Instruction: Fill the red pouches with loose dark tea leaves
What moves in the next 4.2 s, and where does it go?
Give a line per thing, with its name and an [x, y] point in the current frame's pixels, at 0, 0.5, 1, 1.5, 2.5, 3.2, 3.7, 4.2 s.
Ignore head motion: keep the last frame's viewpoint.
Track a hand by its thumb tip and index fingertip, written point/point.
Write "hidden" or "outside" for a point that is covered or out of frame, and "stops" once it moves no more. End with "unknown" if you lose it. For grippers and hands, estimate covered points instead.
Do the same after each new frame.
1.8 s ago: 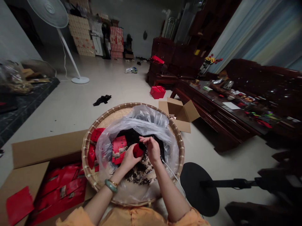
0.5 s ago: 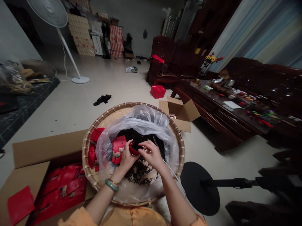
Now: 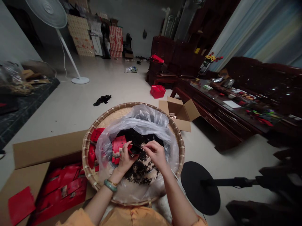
red tea pouch: [133, 153] [132, 151] [133, 152] [135, 152] [140, 164] [138, 165] [135, 157] [135, 159]
black handheld heat sealer: [157, 148] [157, 148] [157, 148] [157, 148] [157, 148] [157, 148] [153, 145] [148, 153]
left hand: [137, 152]/[131, 141] [136, 153]/[132, 142] [138, 153]/[131, 142] [140, 155]/[133, 142] [144, 169]/[144, 163] [146, 160]/[144, 158] [141, 153]/[139, 152] [141, 155]/[140, 153]
right hand: [144, 148]/[142, 149] [135, 158]/[133, 155] [144, 148]/[142, 149] [140, 151]/[138, 148] [138, 145]/[144, 151] [137, 145]/[141, 151] [152, 148]/[156, 141] [147, 154]/[145, 147]

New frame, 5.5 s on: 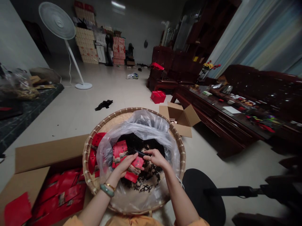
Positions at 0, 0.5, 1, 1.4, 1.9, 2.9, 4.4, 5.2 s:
red tea pouch: [135, 169] [134, 170] [135, 170] [134, 169] [133, 171] [132, 171] [132, 170] [133, 163]
black handheld heat sealer: [147, 157] [146, 156] [146, 156] [144, 157] [142, 156] [142, 157] [140, 155] [149, 155]
left hand: [139, 154]/[141, 159] [140, 156]/[142, 161] [139, 154]/[142, 160] [137, 149]/[140, 151] [137, 150]/[139, 152] [137, 150]/[139, 152] [141, 156]/[140, 152] [135, 149]/[135, 152]
right hand: [144, 158]/[141, 157] [143, 158]/[141, 156] [144, 157]/[142, 155] [142, 159]/[140, 155] [138, 154]/[137, 155] [138, 155]/[137, 155] [139, 154]/[138, 157] [148, 151]/[147, 149]

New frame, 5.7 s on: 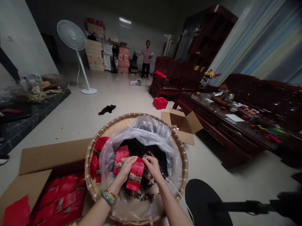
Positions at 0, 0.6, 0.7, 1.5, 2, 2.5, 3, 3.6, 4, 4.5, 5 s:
red tea pouch: [135, 175] [140, 169] [141, 169] hidden hidden hidden hidden hidden hidden hidden hidden
red tea pouch: [122, 156] [122, 156] [122, 156] [122, 156] [124, 162] [134, 159] [135, 164] [134, 165] [138, 160] [135, 161] [136, 165]
left hand: [138, 157]/[138, 161] [143, 167]/[143, 165] [143, 169]/[143, 166] unknown
right hand: [143, 158]/[142, 163] [147, 159]/[148, 163] [146, 159]/[148, 164] [131, 159]/[133, 149] [138, 165]/[138, 158] [142, 156]/[140, 149] [143, 161]/[141, 151] [143, 164]/[140, 154] [146, 158]/[146, 161] [144, 161]/[137, 160] [141, 162]/[133, 161]

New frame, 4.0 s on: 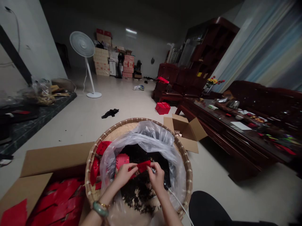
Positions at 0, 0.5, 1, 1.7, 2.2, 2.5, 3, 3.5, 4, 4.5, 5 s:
red tea pouch: [141, 168] [138, 169] [139, 173] [126, 165] [127, 164] [127, 164] [127, 165] [128, 164] [129, 165] [134, 167] [138, 166]
handful of dark tea leaves: hidden hidden hidden hidden hidden hidden [143, 167] [145, 165] [146, 163] [151, 159] [146, 159]
left hand: [138, 167]/[140, 167] [134, 161]/[138, 164] [135, 180]/[141, 165] [129, 166]/[123, 156] [130, 166]/[125, 156] [130, 165]/[126, 156] [131, 165]/[126, 156] [131, 165]/[126, 155] [131, 166]/[127, 156] [136, 171]/[135, 159] [141, 170]/[139, 159]
right hand: [148, 166]/[148, 169] [146, 168]/[139, 168] [143, 169]/[135, 169] [144, 178]/[149, 162] [142, 172]/[140, 164] [133, 189]/[140, 162] [139, 171]/[138, 161] [147, 158]/[145, 158] [150, 158]/[147, 155] [156, 153]/[153, 153] [154, 153]/[148, 151]

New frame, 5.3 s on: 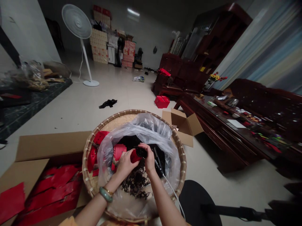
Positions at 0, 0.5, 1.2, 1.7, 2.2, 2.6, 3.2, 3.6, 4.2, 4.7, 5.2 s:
red tea pouch: [135, 156] [136, 156] [135, 154] [135, 158] [134, 159] [135, 160] [132, 161] [132, 161] [133, 162] [132, 168] [134, 165]
left hand: [137, 160]/[135, 150] [137, 160]/[135, 150] [136, 155]/[132, 142] [138, 163]/[138, 156] [137, 163]/[135, 155] [136, 166]/[136, 161] [135, 164]/[133, 161] [133, 162]/[134, 157] [134, 166]/[134, 160] [136, 157]/[135, 160] [139, 168]/[138, 159]
right hand: [148, 147]/[140, 147] [150, 146]/[141, 146] [136, 156]/[139, 148] [140, 154]/[139, 151] [145, 149]/[142, 145] [140, 149]/[138, 150] [137, 162]/[136, 159] [140, 161]/[140, 155] [133, 166]/[133, 161] [137, 158]/[137, 157] [141, 155]/[141, 157]

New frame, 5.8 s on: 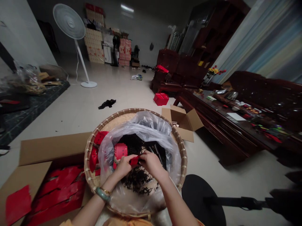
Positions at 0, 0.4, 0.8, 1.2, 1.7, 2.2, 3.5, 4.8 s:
red tea pouch: [134, 161] [135, 161] [133, 161] [135, 162] [134, 162] [132, 162] [137, 172] [137, 163]
left hand: [136, 164]/[139, 157] [137, 164]/[137, 157] [136, 163]/[138, 156] [138, 166]/[140, 157] [138, 164]/[139, 158] [137, 163]/[136, 157] [143, 170]/[142, 163] [142, 161]/[142, 159]
right hand: [140, 162]/[137, 161] [142, 157]/[141, 158] [142, 158]/[141, 158] [139, 161]/[138, 161] [142, 159]/[140, 160] [148, 152]/[147, 149] [137, 156]/[140, 159] [143, 149]/[145, 152]

